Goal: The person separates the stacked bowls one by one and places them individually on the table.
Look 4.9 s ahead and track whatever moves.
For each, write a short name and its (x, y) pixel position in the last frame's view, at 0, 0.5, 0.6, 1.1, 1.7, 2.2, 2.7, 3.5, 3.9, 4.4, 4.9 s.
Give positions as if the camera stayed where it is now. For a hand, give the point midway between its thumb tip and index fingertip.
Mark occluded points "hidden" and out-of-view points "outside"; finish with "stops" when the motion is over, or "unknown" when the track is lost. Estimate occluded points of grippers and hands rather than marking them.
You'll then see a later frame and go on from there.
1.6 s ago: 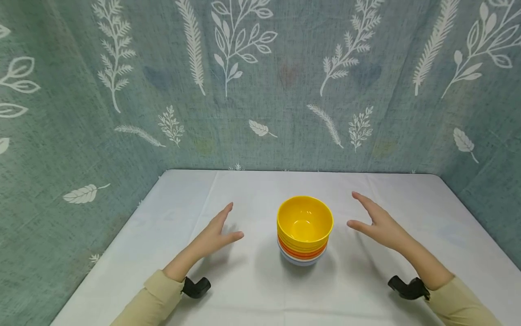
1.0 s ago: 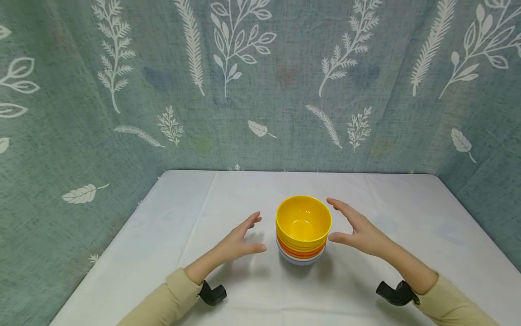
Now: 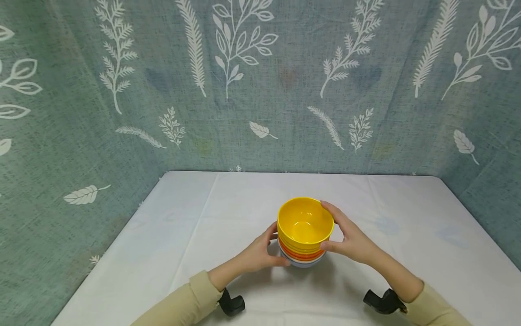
yellow bowl: (305, 222) (305, 222) (305, 222) (305, 222) (305, 222) (300, 220) (302, 220) (302, 219) (303, 220) (303, 219) (308, 209)
right hand: (308, 222) (305, 221) (305, 221) (304, 221) (303, 221) (306, 218) (300, 219) (300, 218) (300, 218) (301, 218) (308, 209)

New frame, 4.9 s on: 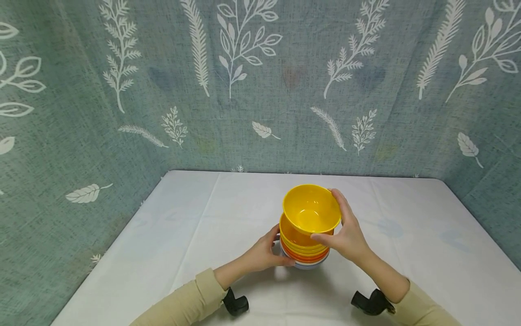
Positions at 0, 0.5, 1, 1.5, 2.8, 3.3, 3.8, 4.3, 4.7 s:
yellow bowl: (312, 210) (339, 189) (376, 173) (406, 171) (419, 192) stops
right hand: (311, 210) (337, 191) (373, 176) (403, 171) (416, 190) (417, 194) (417, 196) (417, 196) (417, 192)

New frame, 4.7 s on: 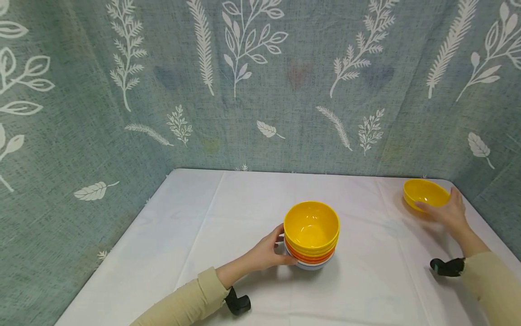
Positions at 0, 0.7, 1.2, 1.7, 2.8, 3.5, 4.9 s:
right hand: (425, 193) (390, 189) (343, 207) (317, 220) (308, 222) stops

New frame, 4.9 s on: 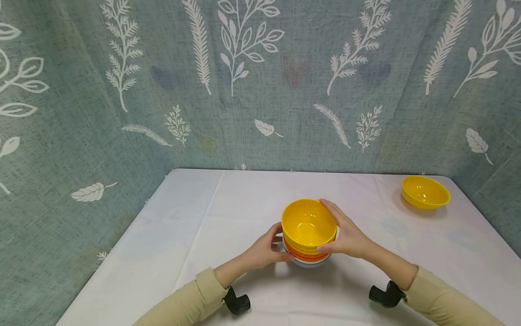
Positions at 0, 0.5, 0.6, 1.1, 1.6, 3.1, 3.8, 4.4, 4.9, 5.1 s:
yellow bowl: (309, 224) (312, 214) (314, 210) (324, 187) (334, 174) (336, 184) stops
right hand: (306, 221) (309, 212) (311, 208) (321, 187) (332, 174) (334, 186) (336, 184) (333, 179) (320, 211) (317, 219)

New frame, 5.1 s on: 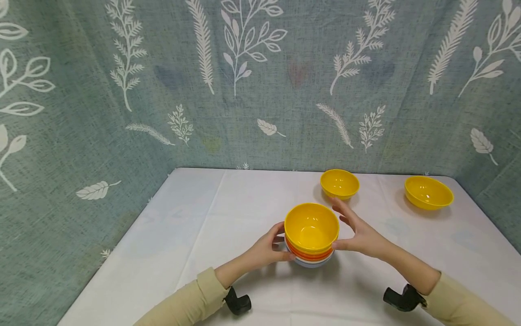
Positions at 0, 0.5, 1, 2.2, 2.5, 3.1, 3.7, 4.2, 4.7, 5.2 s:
yellow bowl: (312, 227) (312, 227) (312, 227) (312, 228) (311, 228) (311, 226) (294, 195) (278, 176) (273, 175) (267, 178)
left hand: (284, 237) (283, 225) (286, 221) (294, 225) (294, 224) (293, 222) (277, 194) (263, 175) (258, 173) (253, 177)
right hand: (319, 218) (317, 230) (313, 234) stops

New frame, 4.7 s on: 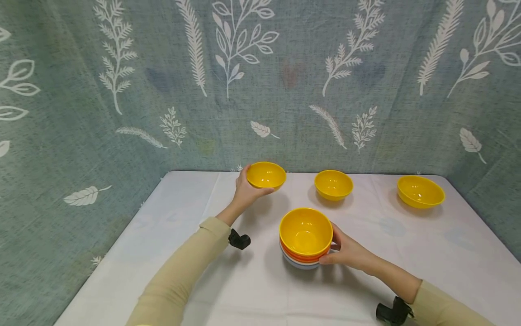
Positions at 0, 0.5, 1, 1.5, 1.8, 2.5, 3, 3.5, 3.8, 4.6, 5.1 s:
left hand: (252, 176) (247, 179) (247, 183) (244, 185) (243, 184) (248, 180) (265, 203) (278, 224) (284, 227) stops

